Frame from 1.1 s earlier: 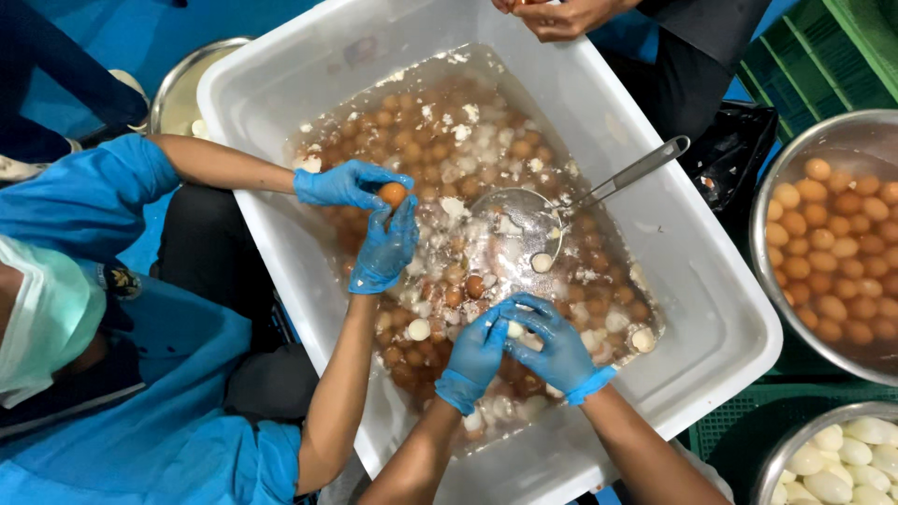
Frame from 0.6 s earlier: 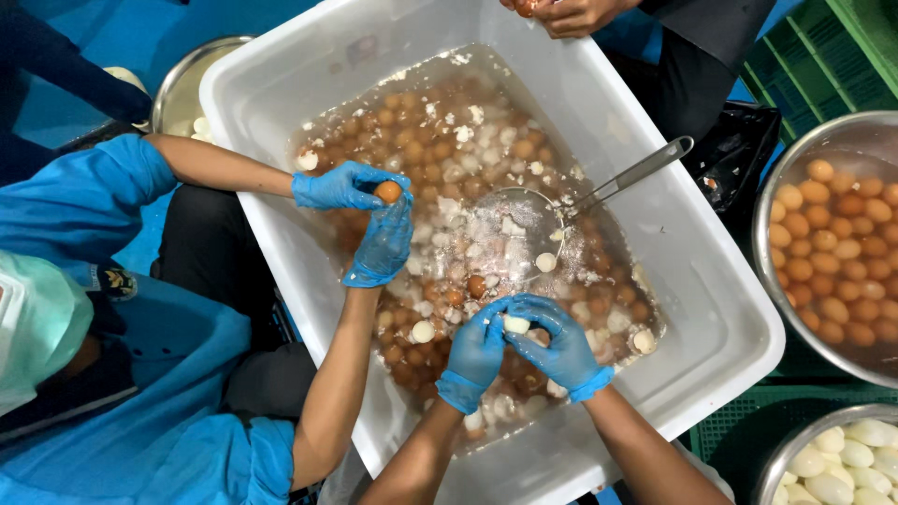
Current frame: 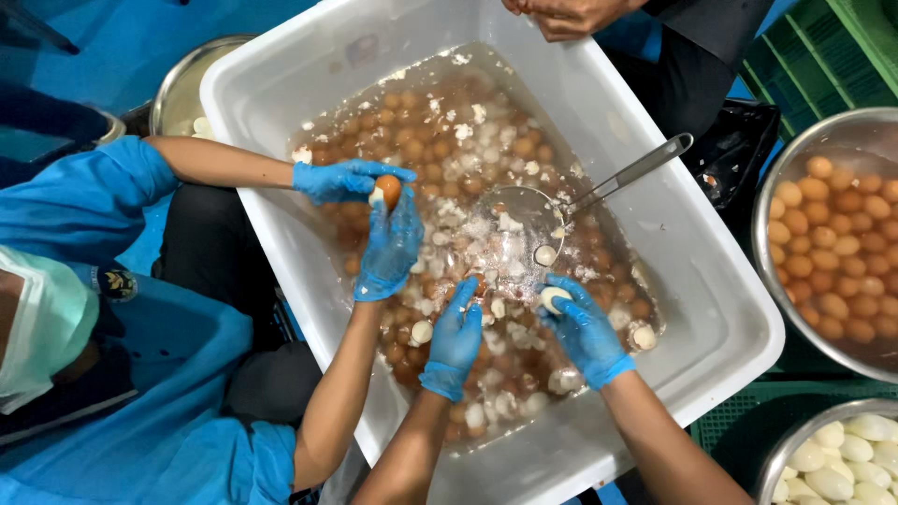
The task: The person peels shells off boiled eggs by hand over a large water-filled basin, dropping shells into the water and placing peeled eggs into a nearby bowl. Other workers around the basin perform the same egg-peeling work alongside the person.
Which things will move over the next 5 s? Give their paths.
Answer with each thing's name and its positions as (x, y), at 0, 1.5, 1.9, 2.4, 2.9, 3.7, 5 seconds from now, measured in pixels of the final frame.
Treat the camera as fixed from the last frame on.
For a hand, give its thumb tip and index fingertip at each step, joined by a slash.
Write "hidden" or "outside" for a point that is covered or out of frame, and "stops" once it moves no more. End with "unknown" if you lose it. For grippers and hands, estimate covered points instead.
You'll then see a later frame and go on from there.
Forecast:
brown-shelled boiled egg: hidden hidden hidden hidden (551, 321) (635, 447) (500, 299)
left hand: (479, 304)/(476, 277) (474, 292)/(475, 272) (477, 293)/(480, 272) (480, 298)/(483, 277) (483, 291)/(486, 271) (497, 289)/(502, 270) (510, 315)/(505, 277)

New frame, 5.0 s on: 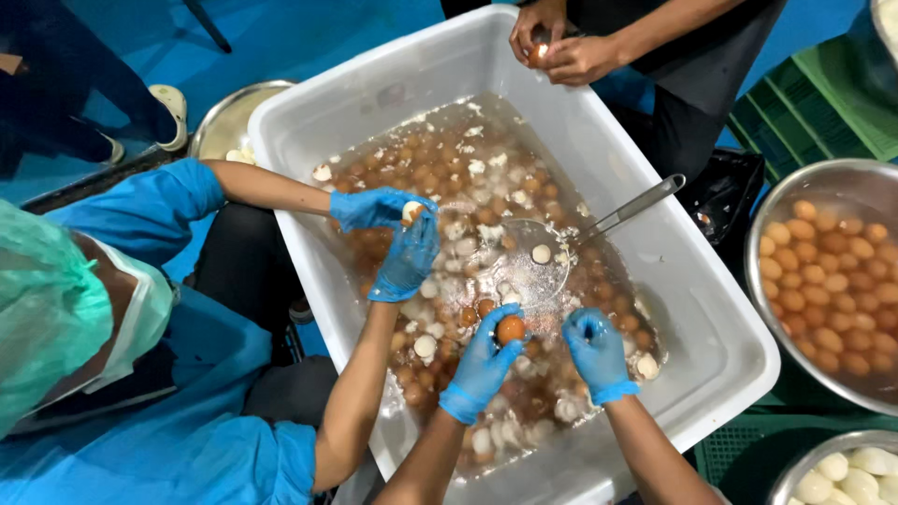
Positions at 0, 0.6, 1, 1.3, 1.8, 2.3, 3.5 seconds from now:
brown-shelled boiled egg: (511, 330) (520, 348) (522, 354) (522, 352) stops
left hand: (520, 345)/(516, 309) (527, 365)/(526, 328) (530, 372)/(529, 336) (531, 370)/(528, 334) (522, 358)/(522, 325) (523, 355)/(521, 323) (517, 347)/(526, 326)
right hand: (561, 321)/(565, 323) (536, 361)/(533, 328) (536, 368)/(528, 323) (536, 364)/(531, 322) (533, 355)/(534, 320) (536, 358)/(535, 321) (535, 365)/(536, 322)

